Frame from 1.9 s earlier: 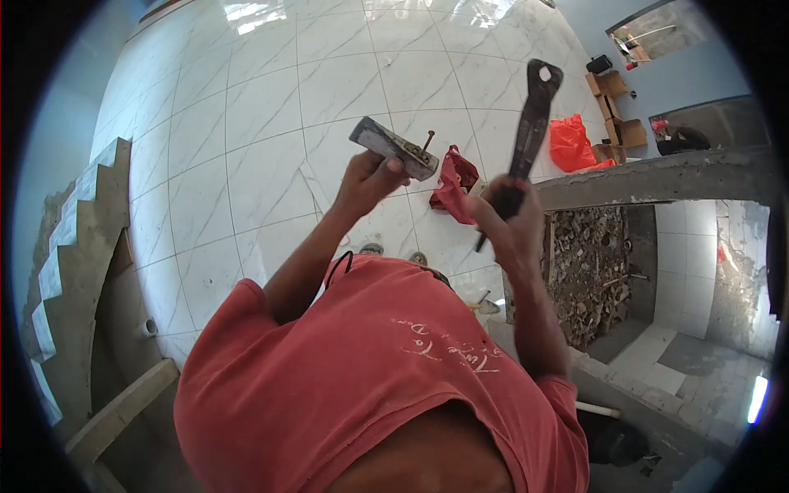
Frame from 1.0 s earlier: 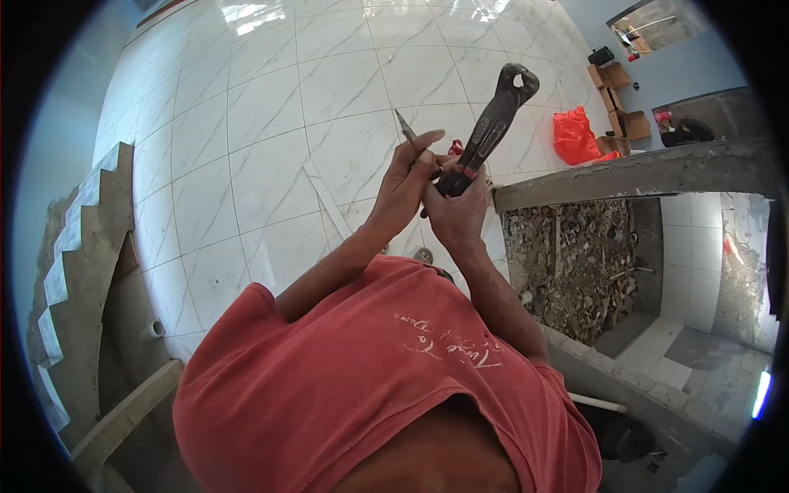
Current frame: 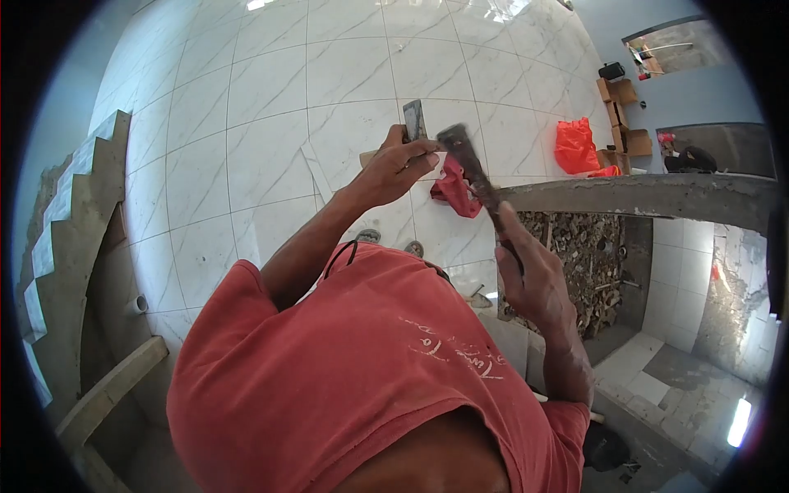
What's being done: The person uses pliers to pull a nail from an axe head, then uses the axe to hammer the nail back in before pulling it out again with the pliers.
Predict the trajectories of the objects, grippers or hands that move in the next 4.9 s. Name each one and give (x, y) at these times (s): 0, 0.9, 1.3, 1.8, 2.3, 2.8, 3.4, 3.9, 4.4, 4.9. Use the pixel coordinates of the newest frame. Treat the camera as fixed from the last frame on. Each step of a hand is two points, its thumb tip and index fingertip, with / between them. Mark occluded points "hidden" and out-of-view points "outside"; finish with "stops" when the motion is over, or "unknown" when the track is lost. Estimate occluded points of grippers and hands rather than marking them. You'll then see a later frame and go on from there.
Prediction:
small axe with wooden handle: (414, 124) (406, 118) (391, 121) (395, 132) (399, 127) (399, 127) (404, 126) (402, 130) (404, 131) (405, 124)
black pincer pliers: (481, 187) (520, 177) (494, 164) (448, 173) (454, 190) (486, 202) (497, 215) (456, 205) (545, 253) (607, 347)
rusty nail: (436, 147) (424, 114) (382, 93) (407, 144) (412, 149) stops
left hand: (431, 160)/(442, 145) (427, 138)/(429, 109) (376, 98)/(394, 104) (384, 94)/(395, 96) (389, 88)/(401, 91) (389, 89)/(399, 92) (392, 82)/(407, 85) (389, 88)/(409, 89) (394, 90)/(411, 95) (393, 77)/(409, 82)
right hand: (505, 252)/(507, 205) (509, 230)/(531, 185) (490, 234)/(511, 185) (467, 235)/(469, 190) (465, 245)/(469, 209) (477, 264)/(481, 242) (480, 257)/(476, 245) (463, 259)/(466, 249) (487, 281)/(491, 261) (513, 310)/(507, 291)

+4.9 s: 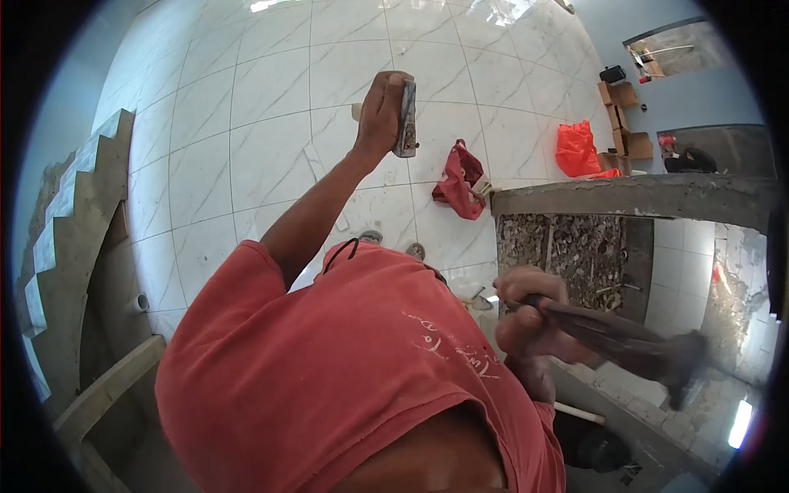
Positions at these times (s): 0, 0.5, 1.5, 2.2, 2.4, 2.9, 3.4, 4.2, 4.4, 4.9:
small axe with wooden handle: (407, 122) (411, 122) (412, 129) (411, 136) (422, 134) (425, 136) (423, 133) (439, 139) stops
black pincer pliers: (607, 335) (462, 199) (611, 325) (515, 226) (569, 342) (478, 198) (539, 239) (610, 295) (503, 222) (491, 209)
rusty nail: (415, 145) (420, 148) (420, 152) (420, 161) (430, 159) (430, 163) (435, 161) (443, 158) stops
left hand: (396, 76)/(411, 82) (400, 80)/(413, 87) (400, 81)/(412, 90) (408, 86)/(418, 98) (416, 83)/(425, 100) (422, 80)/(426, 98) (422, 87)/(427, 106) (438, 85)/(440, 105) stops
right hand: (513, 299)/(506, 280) (475, 264)/(478, 256) (502, 295)/(508, 273) (489, 268)/(489, 257) (501, 293)/(497, 272) (481, 252)/(484, 247) (496, 265)/(503, 249) (503, 286)/(517, 266) (489, 273)/(494, 259) (494, 264)/(497, 262)

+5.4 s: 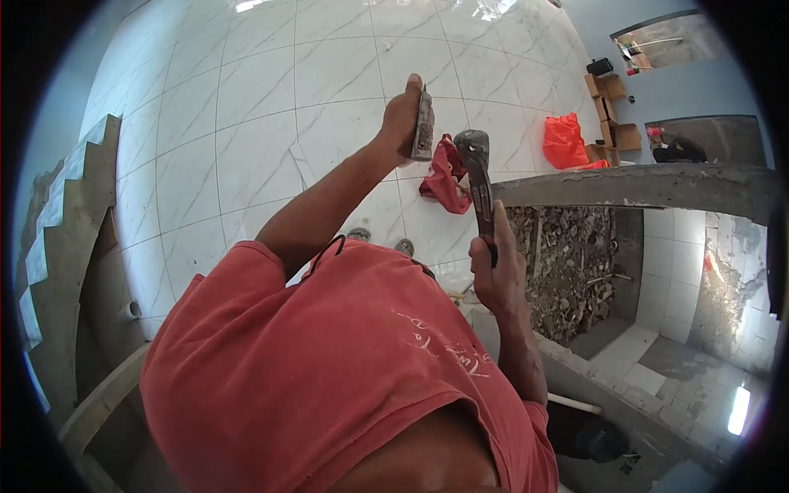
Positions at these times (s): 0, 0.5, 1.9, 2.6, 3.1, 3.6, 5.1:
small axe with wooden handle: (423, 126) (430, 129) (438, 135) (435, 140) (434, 139) (436, 137) (439, 130)
black pincer pliers: (481, 192) (475, 208) (608, 342) (520, 235) (599, 353) (486, 223) (569, 305)
left hand: (415, 75)/(430, 102) (423, 68)/(424, 101) (441, 80)/(442, 110) (437, 85)/(438, 114) (433, 82)/(439, 118) (436, 79)/(438, 110) (433, 69)/(441, 100)
right hand: (482, 244)/(501, 208) (482, 259)/(487, 246) (520, 297)/(521, 273) (487, 262)/(504, 227) (555, 326)/(525, 303) (478, 259)/(480, 262) (523, 300)/(509, 278)

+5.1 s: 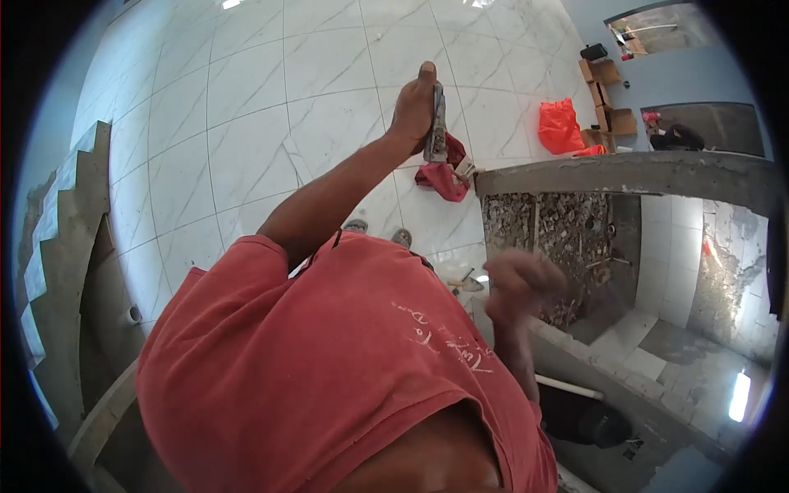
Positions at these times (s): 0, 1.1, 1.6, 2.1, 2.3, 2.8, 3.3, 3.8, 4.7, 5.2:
small axe with wooden handle: (436, 123) (435, 124) (440, 132) (487, 147) (493, 147) (460, 156) (459, 172) (457, 180) (465, 188) (469, 192)
black pincer pliers: (573, 302) (608, 356) (567, 210) (581, 174) (581, 162) (533, 236) (539, 247) (536, 252) (530, 244) (526, 250)
rusty nail: hidden hidden (449, 130) (536, 138) (538, 143) (511, 168) (498, 200) (494, 209) (489, 203) (496, 214)
left hand: (429, 60)/(438, 92) (426, 65)/(434, 95) (416, 77)/(435, 100) (480, 182)/(482, 178) (483, 201)/(483, 192) (444, 158)/(459, 128) (421, 152)/(464, 135) (416, 143)/(463, 143) unknown
right hand: (528, 298)/(513, 275) (542, 308)/(542, 303) (506, 210)/(512, 209) (527, 161)/(540, 167) (544, 164)/(541, 167) (533, 262)/(525, 248) (555, 283)/(554, 242) (556, 286)/(555, 243) (559, 273)/(544, 246) (549, 272)/(553, 263)

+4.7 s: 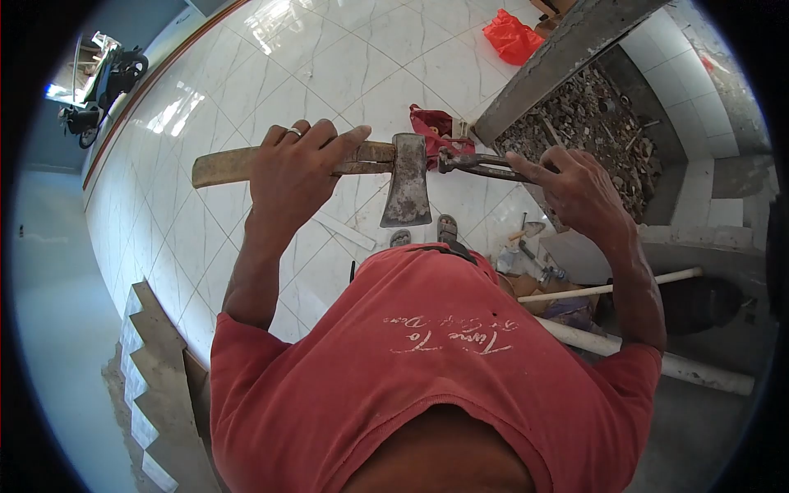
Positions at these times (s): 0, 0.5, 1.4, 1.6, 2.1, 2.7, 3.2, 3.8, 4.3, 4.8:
small axe with wooden handle: (391, 162) (397, 163) (360, 222) (359, 215) (382, 187) (383, 187) (382, 187) (386, 193) (380, 190) (382, 210)
black pincer pliers: (499, 166) (505, 174) (461, 246) (455, 241) (476, 221) stops
rusty nail: (433, 157) (439, 163) (402, 233) (401, 224) (416, 187) (419, 190) (419, 191) (420, 195) hidden hidden
right hand: (552, 175)/(512, 159) (543, 180)/(542, 169) (494, 267)/(503, 256) (484, 263)/(489, 252) (493, 235)/(481, 238) (500, 234)/(484, 238) (500, 240)/(483, 238) (499, 237)/(494, 246) (495, 242)/(484, 240) (494, 237)/(495, 229)

